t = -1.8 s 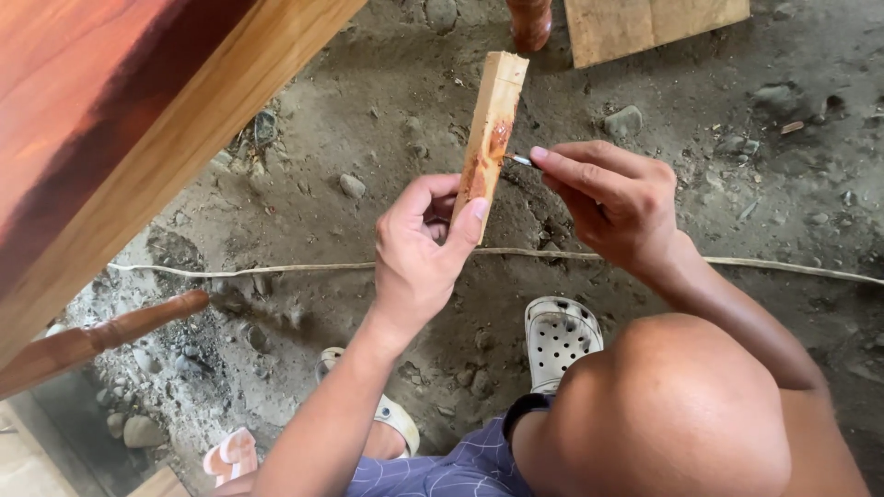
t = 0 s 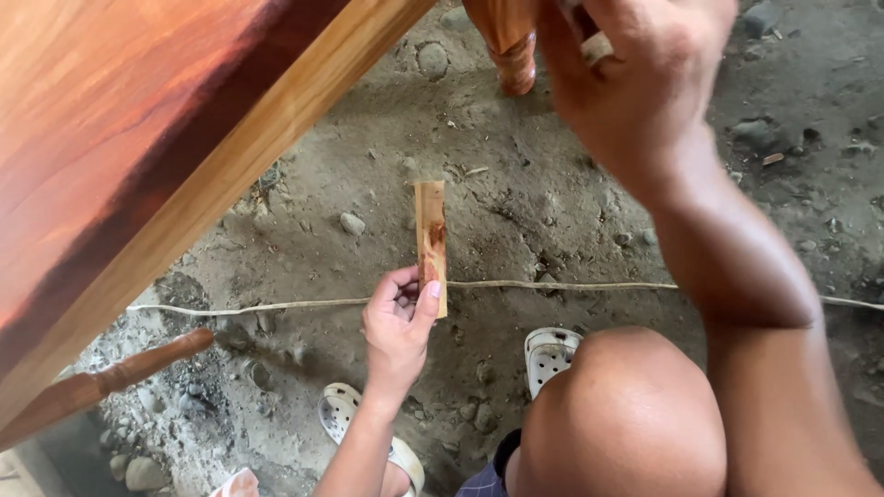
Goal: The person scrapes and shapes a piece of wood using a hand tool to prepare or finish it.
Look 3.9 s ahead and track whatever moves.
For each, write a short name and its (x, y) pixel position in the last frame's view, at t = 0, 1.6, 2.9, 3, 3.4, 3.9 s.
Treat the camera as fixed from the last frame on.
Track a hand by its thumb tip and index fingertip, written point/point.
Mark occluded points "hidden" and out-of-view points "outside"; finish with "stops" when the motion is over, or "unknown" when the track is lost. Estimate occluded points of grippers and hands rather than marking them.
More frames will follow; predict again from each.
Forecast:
small wooden stick with reddish-brown putty: (431, 248) (441, 248) (428, 198) (426, 198) (427, 197) (432, 215)
left hand: (435, 288)/(429, 271) (446, 287)/(439, 273) (436, 256)/(420, 239) (434, 254)/(418, 239) (429, 253)/(429, 237) (428, 267)/(433, 249)
right hand: (540, 3)/(550, 20) outside/(590, 29) (480, 242)/(460, 210) (478, 238)/(458, 208) (484, 248)/(467, 223) (487, 240)/(472, 226)

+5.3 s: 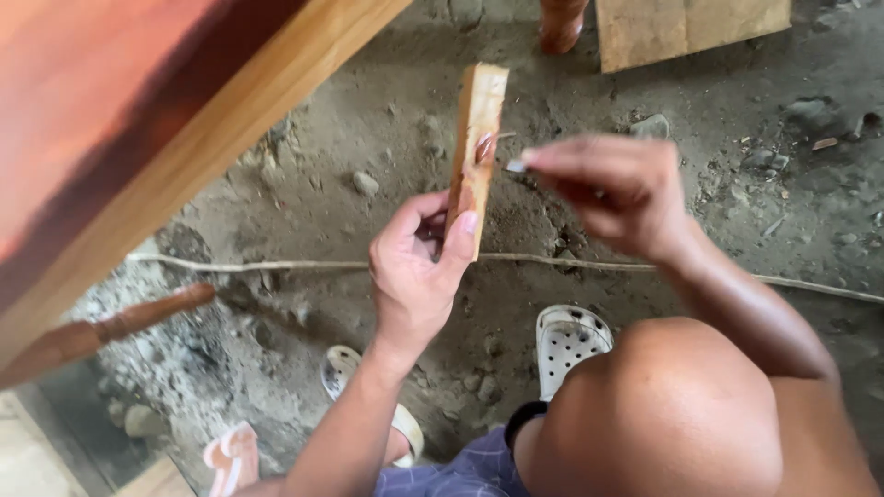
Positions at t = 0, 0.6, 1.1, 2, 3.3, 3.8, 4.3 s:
small wooden stick with reddish-brown putty: (477, 157) (459, 217) (460, 220) (463, 200) (451, 211) stops
black-handled metal scraper: (525, 167) hidden hidden (547, 159) hidden hidden hidden
left hand: (469, 221)/(462, 201) (457, 261)/(451, 241) (458, 264)/(450, 243) (451, 254)/(452, 230) (448, 261)/(441, 237) stops
right hand: (551, 166)/(537, 158) outside outside (525, 164)/(521, 138) (623, 27)/(604, 13) unknown

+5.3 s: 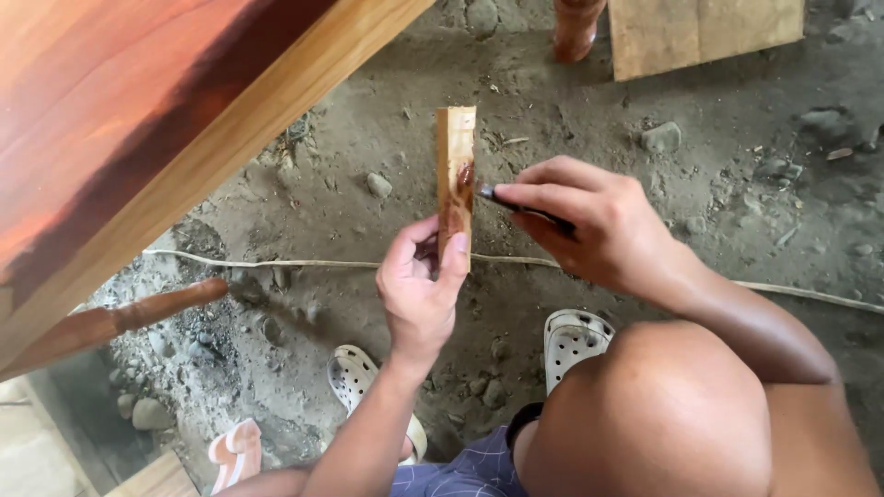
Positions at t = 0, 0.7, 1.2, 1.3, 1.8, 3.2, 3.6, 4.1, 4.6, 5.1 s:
small wooden stick with reddish-brown putty: (456, 186) (467, 189) (468, 186) (464, 189) (461, 209) (465, 217) (457, 225) (466, 228) (474, 233) (498, 243)
black-handled metal scraper: (539, 215) (547, 210) (506, 185) (500, 192) hidden (589, 109) hidden hidden hidden (632, 109)
left hand: (462, 243)/(449, 219) (459, 242)/(460, 221) (465, 246)/(456, 222) (463, 245)/(454, 221) (459, 257)/(451, 234) (464, 266)/(457, 241) (456, 269)/(449, 249) (464, 273)/(457, 251) (472, 276)/(463, 255) (484, 284)/(478, 269)
right hand: (519, 218)/(503, 188) (516, 210)/(505, 188) (529, 198)/(508, 179) (527, 204)/(505, 185) outside outside unknown

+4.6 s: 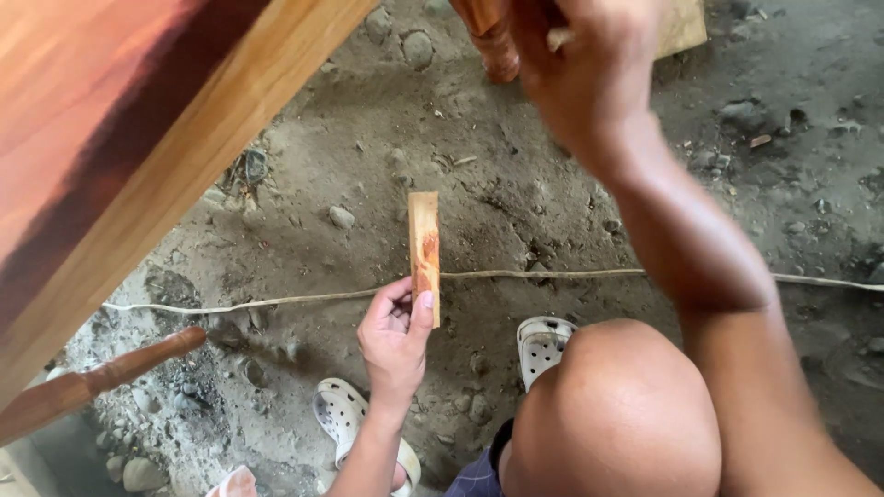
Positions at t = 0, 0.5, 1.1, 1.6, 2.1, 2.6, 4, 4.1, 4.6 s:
small wooden stick with reddish-brown putty: (425, 257) (451, 264) (382, 336) (233, 408) (235, 411) (149, 404) (78, 465) (82, 460) (98, 454)
black-handled metal scraper: hidden (536, 131) (582, 250) (353, 286) (250, 353) (200, 390) outside hidden hidden
left hand: (427, 300)/(419, 279) (441, 305)/(436, 291) (361, 357)/(357, 350) (223, 430)/(229, 426) (227, 429)/(235, 422) (160, 433)/(172, 424) (106, 488)/(79, 491) (111, 484)/(86, 487) (119, 478)/(106, 476)
right hand: outside/(503, 0) (500, 42)/(497, 15) (519, 234)/(509, 215) (358, 300)/(349, 284) (242, 363)/(233, 350) (177, 376)/(171, 361) (90, 472)/(66, 473) (46, 467)/(11, 479) unknown

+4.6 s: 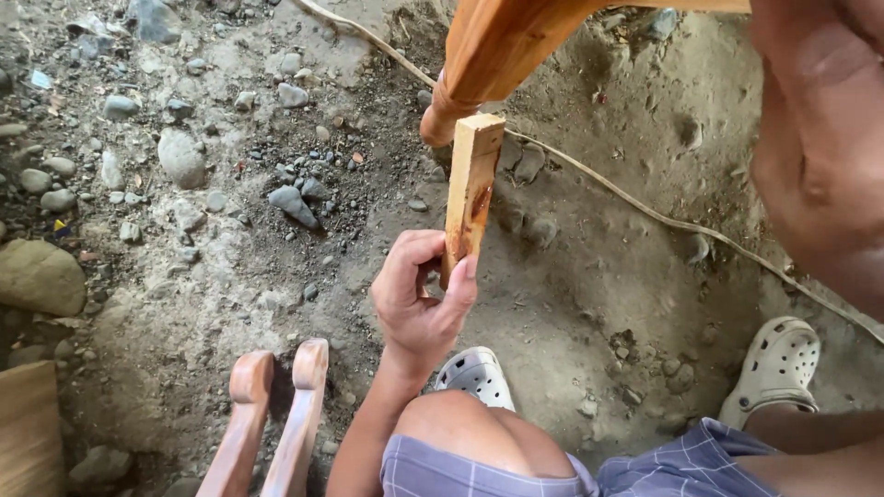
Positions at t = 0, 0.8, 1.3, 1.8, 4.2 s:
small wooden stick with reddish-brown putty: (470, 199) (462, 198) (465, 201) (468, 199) (447, 190)

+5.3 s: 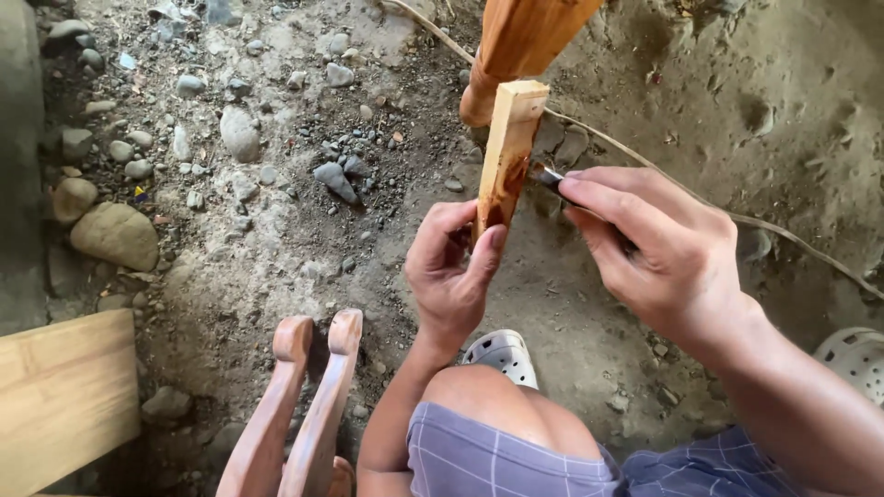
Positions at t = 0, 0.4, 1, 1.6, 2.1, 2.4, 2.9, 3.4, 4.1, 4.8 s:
small wooden stick with reddish-brown putty: (506, 168) (506, 169) (515, 165) (515, 180) (506, 171) (511, 174) (487, 177) (482, 176) (474, 176) (462, 184)
black-handled metal scraper: (569, 193) (608, 207) (609, 193) (591, 221) (556, 199) (548, 191) (703, 37) hidden hidden (579, 170)
left hand: (500, 231)/(486, 205) (496, 228)/(476, 203) (497, 229)/(480, 204) (495, 235)/(496, 216) (496, 232)/(486, 213) (500, 231)/(484, 213) (485, 231)/(476, 214) (479, 232)/(466, 212) (472, 232)/(461, 211) (460, 236)/(450, 215)
right hand: (577, 212)/(571, 185) (579, 199)/(581, 167) (582, 189)/(586, 154) (562, 221)/(559, 201) (584, 214)/(569, 191) (581, 207)/(563, 186) (743, 68)/(717, 41) (782, 11)/(741, 11) (775, 54)/(731, 22) (631, 64)/(665, 27)

